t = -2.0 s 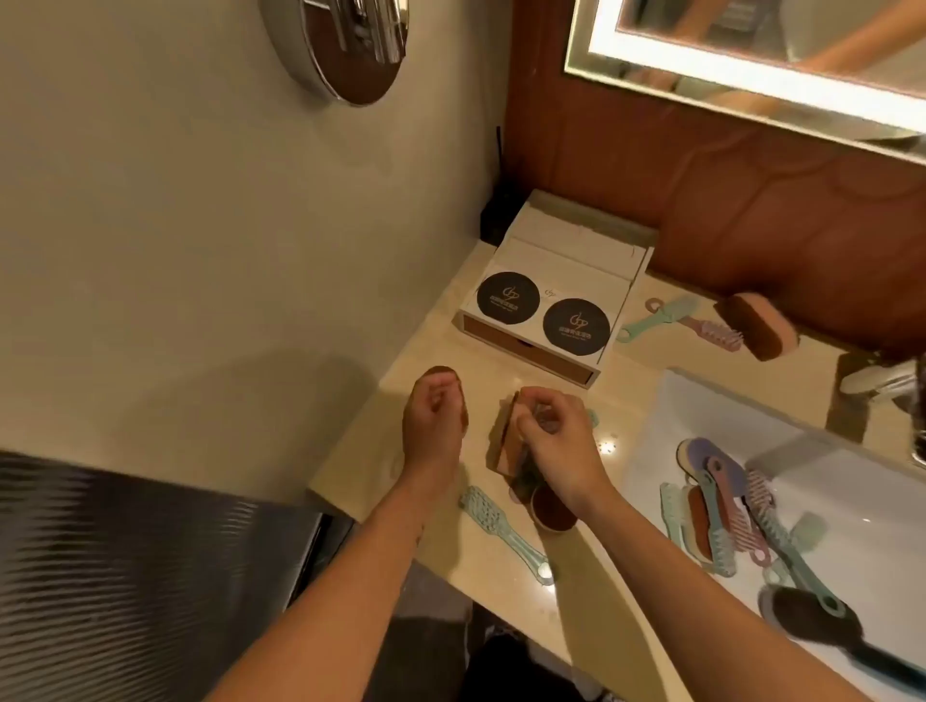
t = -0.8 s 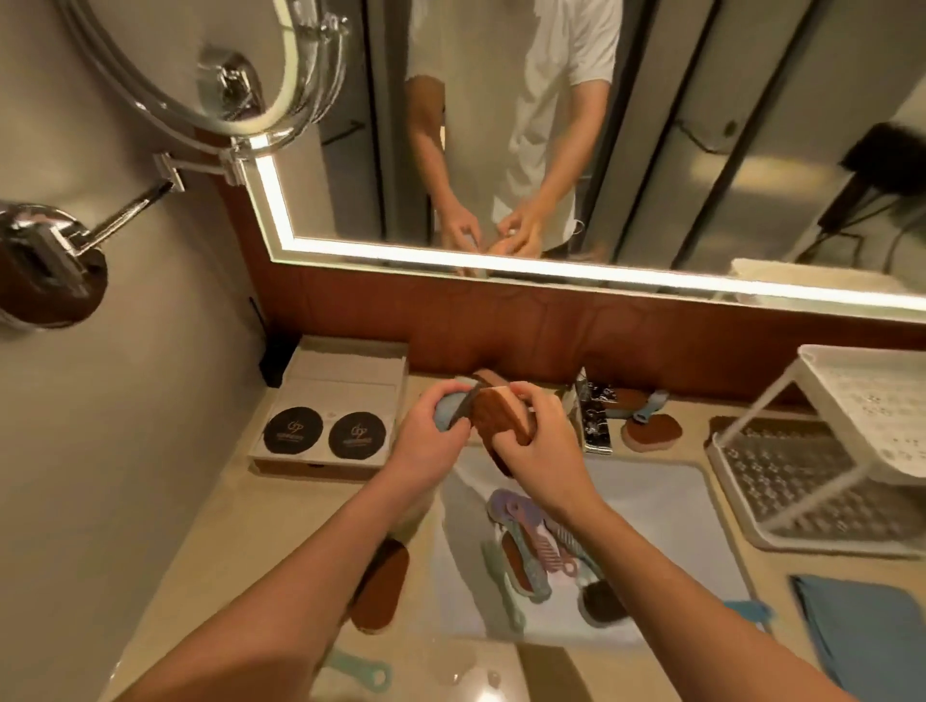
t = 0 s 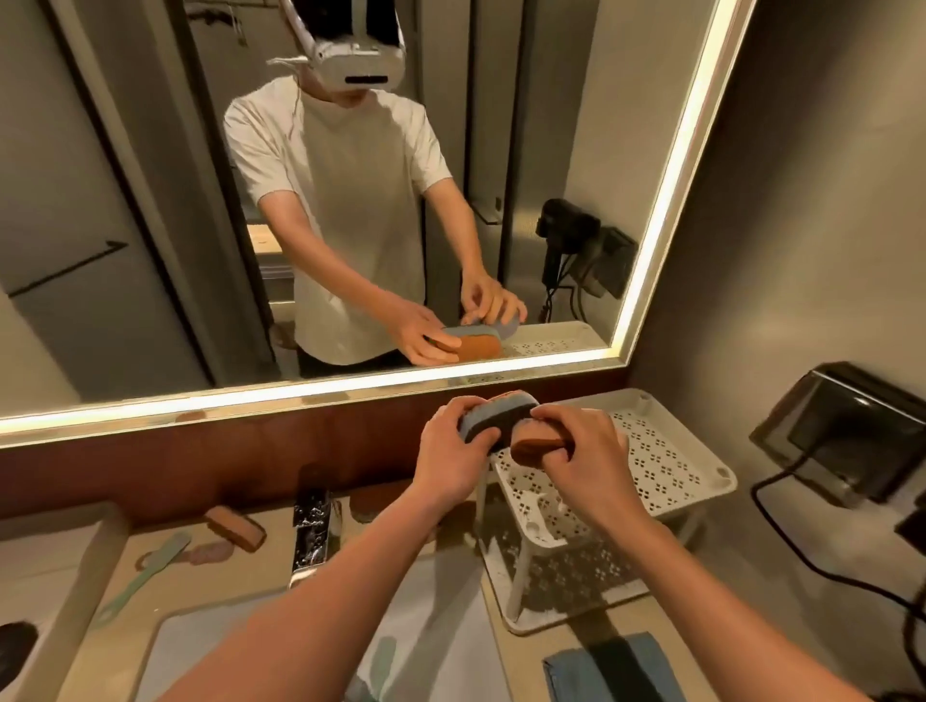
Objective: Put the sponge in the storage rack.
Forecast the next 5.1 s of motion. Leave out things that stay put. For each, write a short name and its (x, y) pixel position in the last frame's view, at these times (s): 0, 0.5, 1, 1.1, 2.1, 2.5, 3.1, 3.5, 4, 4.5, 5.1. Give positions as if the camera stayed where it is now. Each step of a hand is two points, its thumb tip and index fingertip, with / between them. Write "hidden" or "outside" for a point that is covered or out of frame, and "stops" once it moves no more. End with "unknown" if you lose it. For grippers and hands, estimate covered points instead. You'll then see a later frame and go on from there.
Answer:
blue sponge with brown and black pads: (499, 414) (532, 406) (523, 408) (524, 410) (527, 409) stops
orange sponge with brown and dark pads: (236, 527) (236, 527) (236, 527) (236, 527) (236, 527) (236, 527) (236, 527) (236, 527) (236, 527) (241, 526) (269, 530)
left hand: (495, 430)/(489, 401) (524, 410)/(521, 387) (509, 412)/(504, 390) (508, 416)/(504, 390) (525, 441)/(510, 406) (527, 445)/(506, 406) (462, 448)/(448, 405) (333, 496)/(323, 450) (194, 530)/(195, 486) (195, 553)/(216, 513) (234, 533)/(242, 507)
right hand: (553, 446)/(532, 406) (566, 438)/(547, 411) (552, 435)/(533, 413) (552, 437)/(534, 414) (537, 445)/(557, 396) (540, 448)/(562, 395) (486, 435)/(493, 380) (359, 485)/(358, 430) (214, 533)/(219, 478) (199, 553)/(201, 513) (218, 554)/(233, 513)

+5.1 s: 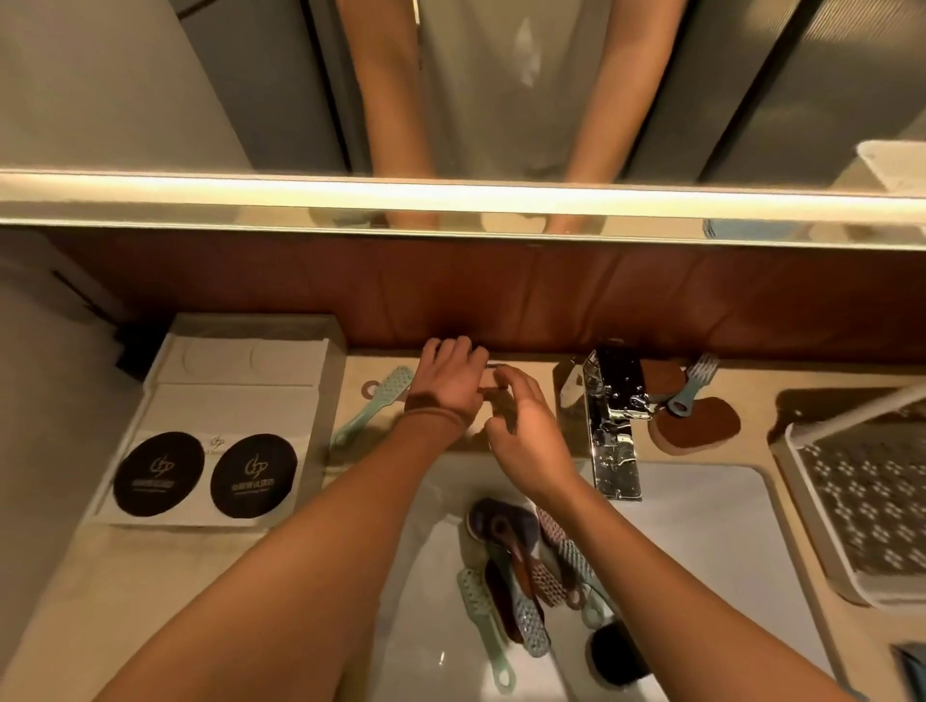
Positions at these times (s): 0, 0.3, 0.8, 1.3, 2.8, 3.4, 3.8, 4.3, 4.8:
orange sponge with brown and dark pads: (488, 379) (491, 397) (618, 443) (732, 463) (693, 473) (792, 478) outside outside outside
orange sponge with brown and purple pads: (694, 426) (694, 426) (694, 426) (694, 426) (731, 458) (875, 470) outside outside outside
left hand: (476, 385)/(482, 354) (499, 423)/(486, 377) (652, 478)/(646, 431) (753, 487)/(749, 461) (712, 490)/(701, 469) (840, 503)/(785, 473) outside outside outside
right hand: (494, 420)/(495, 367) (511, 427)/(508, 368) (699, 466)/(677, 411) (788, 484)/(762, 435) (738, 477)/(739, 438) (886, 488)/(858, 457) outside outside outside

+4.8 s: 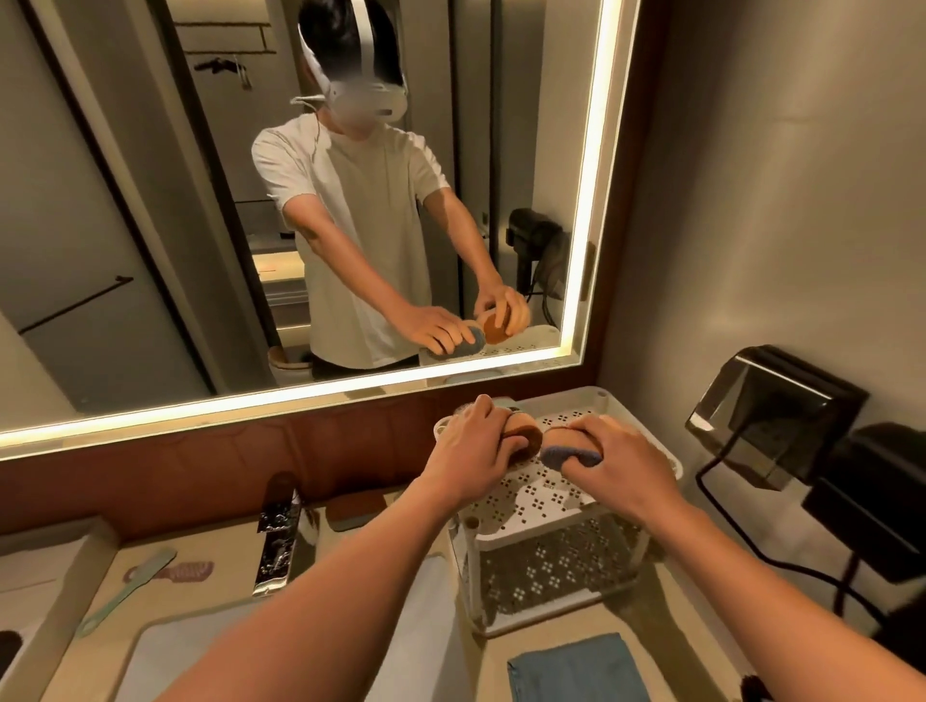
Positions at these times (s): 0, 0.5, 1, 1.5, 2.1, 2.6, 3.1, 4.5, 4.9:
orange sponge with brown and purple pads: (570, 449) (544, 470) (532, 468) (530, 463) (520, 466) (517, 465) (510, 473) stops
blue sponge with brown pad: (356, 510) (356, 510) (356, 510) (356, 510) (356, 510) (356, 510) hidden (339, 509) (337, 549)
left hand: (522, 433)/(513, 419) (530, 432)/(528, 408) (509, 425)/(506, 401) (517, 443)/(491, 407) (502, 448)/(489, 408) (507, 442)/(488, 408) (417, 454)/(411, 412) (334, 587)/(328, 549) (321, 603)/(328, 578)
right hand: (558, 457)/(562, 430) (538, 474)/(537, 441) (529, 478)/(528, 443) (512, 481)/(525, 430) (495, 485)/(509, 411) (495, 486)/(504, 412) (432, 458)/(434, 402) (342, 545)/(346, 501) (334, 569)/(342, 528)

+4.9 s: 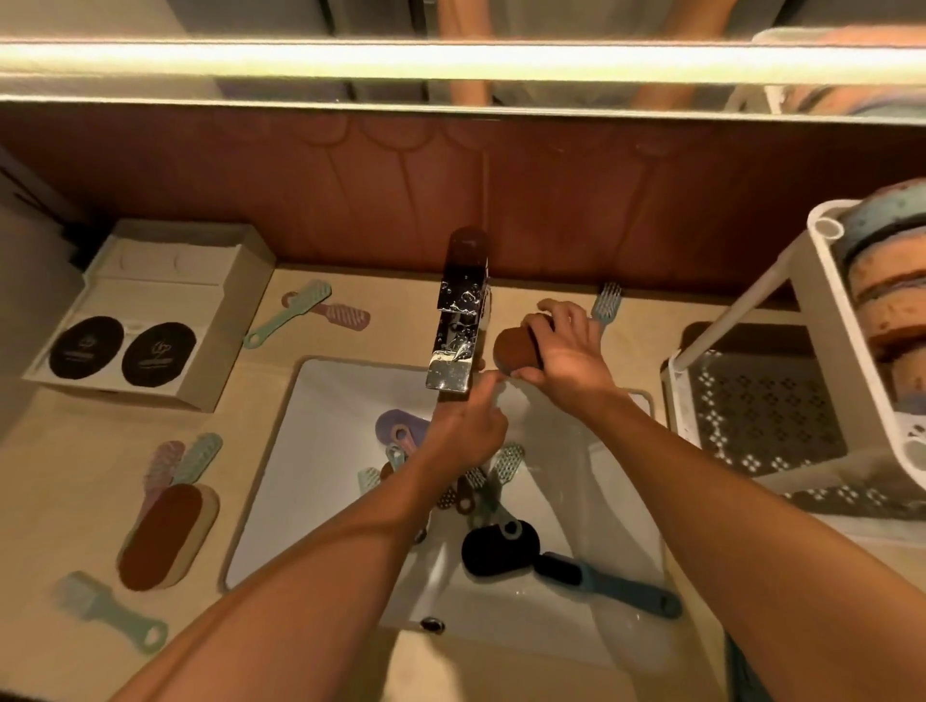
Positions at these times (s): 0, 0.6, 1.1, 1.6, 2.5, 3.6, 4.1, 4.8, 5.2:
blue sponge with brown pad: (518, 349) (525, 447) (529, 505) (540, 503) (573, 476) outside outside outside outside
blue sponge with black and brown pads: (501, 549) (501, 549) (519, 546) (505, 521) (521, 429) outside outside outside outside
left hand: (494, 405)/(504, 379) (500, 486)/(501, 468) (518, 585)/(515, 517) (513, 558)/(508, 497) (568, 487)/(514, 408) outside outside outside outside
right hand: (513, 371)/(528, 325) (508, 459)/(530, 413) (517, 510)/(535, 488) (534, 491)/(547, 519) (578, 420)/(559, 394) outside outside outside outside

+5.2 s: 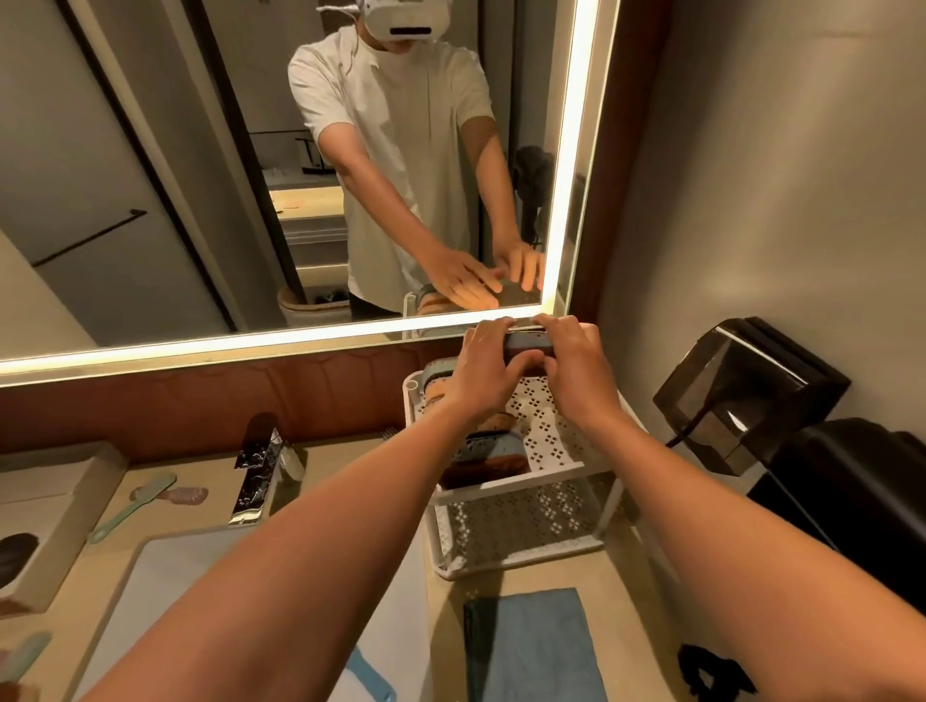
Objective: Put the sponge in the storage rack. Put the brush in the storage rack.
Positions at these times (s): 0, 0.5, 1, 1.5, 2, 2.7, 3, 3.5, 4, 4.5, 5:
blue sponge with black and brown pads: (527, 343) (520, 360) (519, 364) (512, 364) (532, 363) stops
cream sponge with brown and purple pads: outside outside outside outside outside outside outside outside (99, 657) (171, 658) (200, 642)
cream sponge with brown pad: (221, 656) (221, 656) (221, 656) (221, 656) (221, 656) (221, 656) (221, 656) (221, 656) (213, 655) (205, 653) (241, 634)
left hand: (537, 350)/(514, 325) (509, 377)/(495, 350) (507, 378)/(501, 353) (500, 374)/(490, 341) (364, 412)/(364, 378) (64, 548)/(80, 514) (6, 628)/(16, 597) outside/(11, 681) (92, 674)/(101, 634) (166, 658)/(177, 628) (194, 647)/(204, 619)
right hand: (547, 357)/(537, 315) (543, 357)/(531, 333) (538, 367)/(532, 343) (522, 366)/(524, 334) (373, 388)/(372, 353) (103, 521)/(100, 491) (53, 573)/(57, 540) (48, 644)/(57, 613) (122, 649)/(131, 632) (194, 660)/(189, 669) (218, 659)/(238, 634)

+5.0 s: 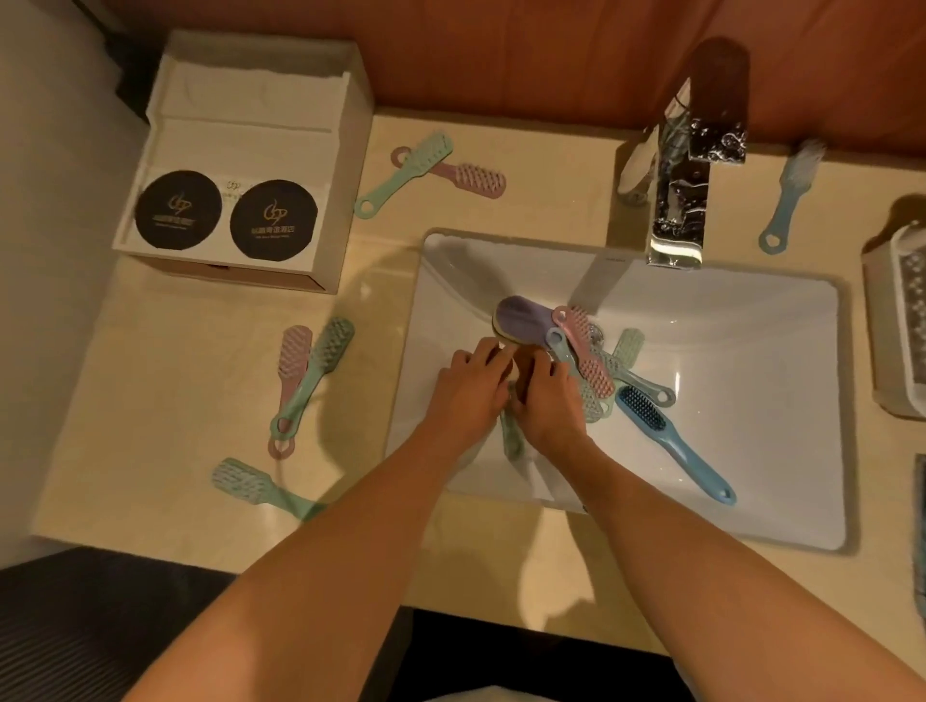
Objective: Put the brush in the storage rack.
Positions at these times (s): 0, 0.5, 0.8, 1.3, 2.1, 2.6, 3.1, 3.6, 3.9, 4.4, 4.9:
cream sponge with brown and purple pads: (496, 369) (530, 346) (606, 338) (754, 316) outside outside outside outside outside outside outside
cream sponge with brown pad: (527, 369) (588, 356) (677, 355) (847, 349) outside hidden outside outside outside outside outside
left hand: (504, 378)/(505, 349) (546, 360)/(538, 341) (654, 360)/(627, 340) (838, 297)/(786, 359) outside outside outside outside outside outside outside
right hand: (514, 391)/(531, 371) (574, 364)/(576, 316) (647, 367)/(654, 332) (838, 338)/(840, 387) outside unknown

